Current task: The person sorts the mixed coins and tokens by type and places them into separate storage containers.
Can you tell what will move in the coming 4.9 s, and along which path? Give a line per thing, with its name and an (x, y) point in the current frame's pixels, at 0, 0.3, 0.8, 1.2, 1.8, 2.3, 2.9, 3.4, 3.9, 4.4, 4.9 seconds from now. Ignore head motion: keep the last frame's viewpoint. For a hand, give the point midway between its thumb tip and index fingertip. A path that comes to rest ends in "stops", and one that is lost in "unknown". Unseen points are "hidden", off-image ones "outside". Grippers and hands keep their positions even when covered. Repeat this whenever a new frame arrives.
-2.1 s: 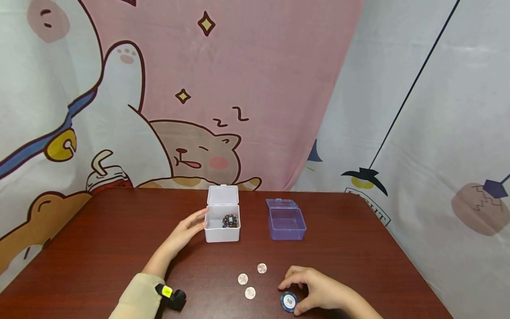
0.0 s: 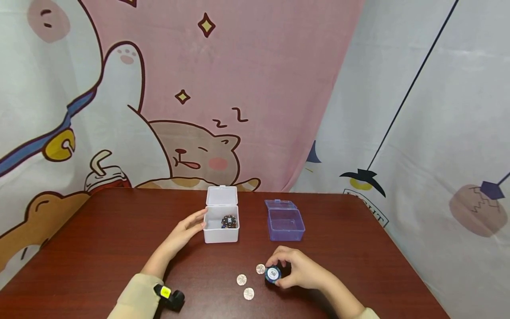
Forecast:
blue and white poker chip: (273, 274) (266, 265) (257, 253) (249, 242) (241, 229) (236, 219) (230, 213) (228, 212) (229, 215) stops
right hand: (276, 277) (270, 268) (261, 257) (254, 245) (245, 231) (240, 222) (234, 215) (232, 215) (232, 216) (232, 216) (242, 213)

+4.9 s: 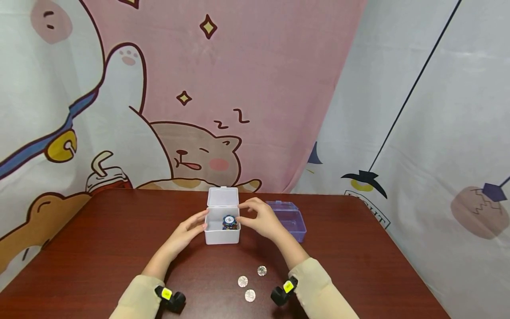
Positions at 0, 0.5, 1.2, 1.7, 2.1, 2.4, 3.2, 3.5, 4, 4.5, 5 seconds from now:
left hand: (212, 219) (212, 219) (212, 219) (212, 219) (212, 219) (212, 219) (212, 219) (212, 219) (211, 216) (206, 210) (221, 211)
right hand: (243, 214) (260, 212) (296, 211) (313, 215) (314, 218) (313, 219) (309, 220) stops

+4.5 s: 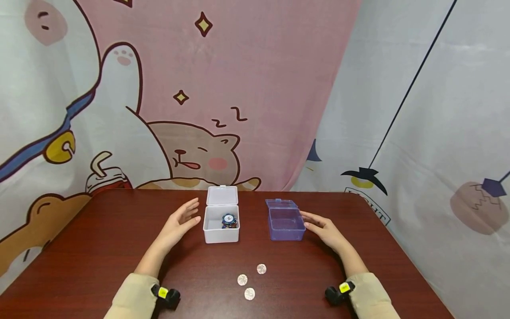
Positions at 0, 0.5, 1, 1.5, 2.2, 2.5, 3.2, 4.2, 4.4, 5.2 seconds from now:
silver coin: (242, 279) (242, 279) (242, 279) (242, 279) (242, 279) (242, 280) (241, 280) (256, 265) (262, 256) (275, 227)
left hand: (204, 209) (219, 210) (248, 242) (251, 270) (248, 284) (248, 284) (247, 283) (261, 263) (266, 254) (280, 226)

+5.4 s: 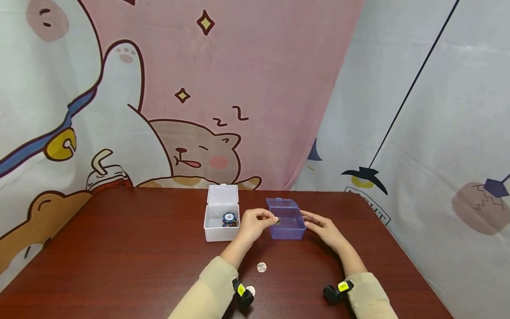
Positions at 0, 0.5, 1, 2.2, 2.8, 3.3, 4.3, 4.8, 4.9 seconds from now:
left hand: (282, 220) (284, 214) (284, 215) (284, 216) (280, 227) (280, 240) (271, 265) (269, 270) (269, 270)

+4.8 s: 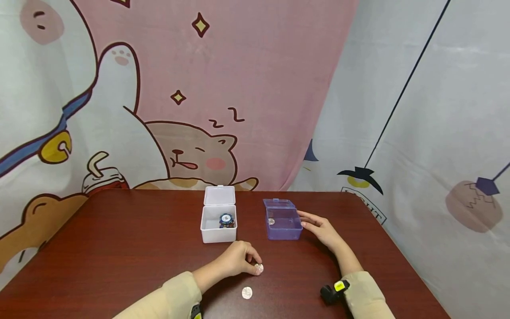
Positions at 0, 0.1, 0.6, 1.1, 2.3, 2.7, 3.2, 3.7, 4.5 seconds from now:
silver coin: (259, 268) (259, 268) (258, 267) (258, 268) (271, 238) (274, 225) (275, 219) (277, 216) (278, 216)
left hand: (266, 270) (266, 271) (264, 270) (264, 266) (275, 236) (277, 225) (278, 217) (281, 214) (283, 214)

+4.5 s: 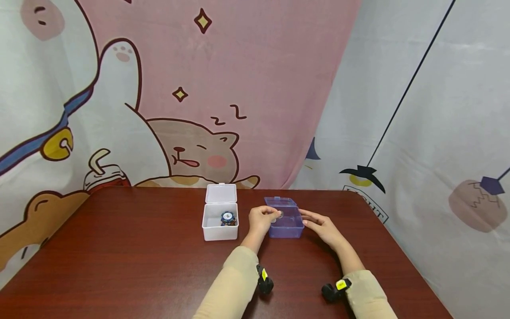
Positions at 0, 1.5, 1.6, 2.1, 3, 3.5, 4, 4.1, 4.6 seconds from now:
silver coin: (280, 214) (279, 230) stops
left hand: (284, 213) (285, 220) (285, 223) (283, 238) (271, 270) (263, 283) (259, 292) (258, 293) (255, 294)

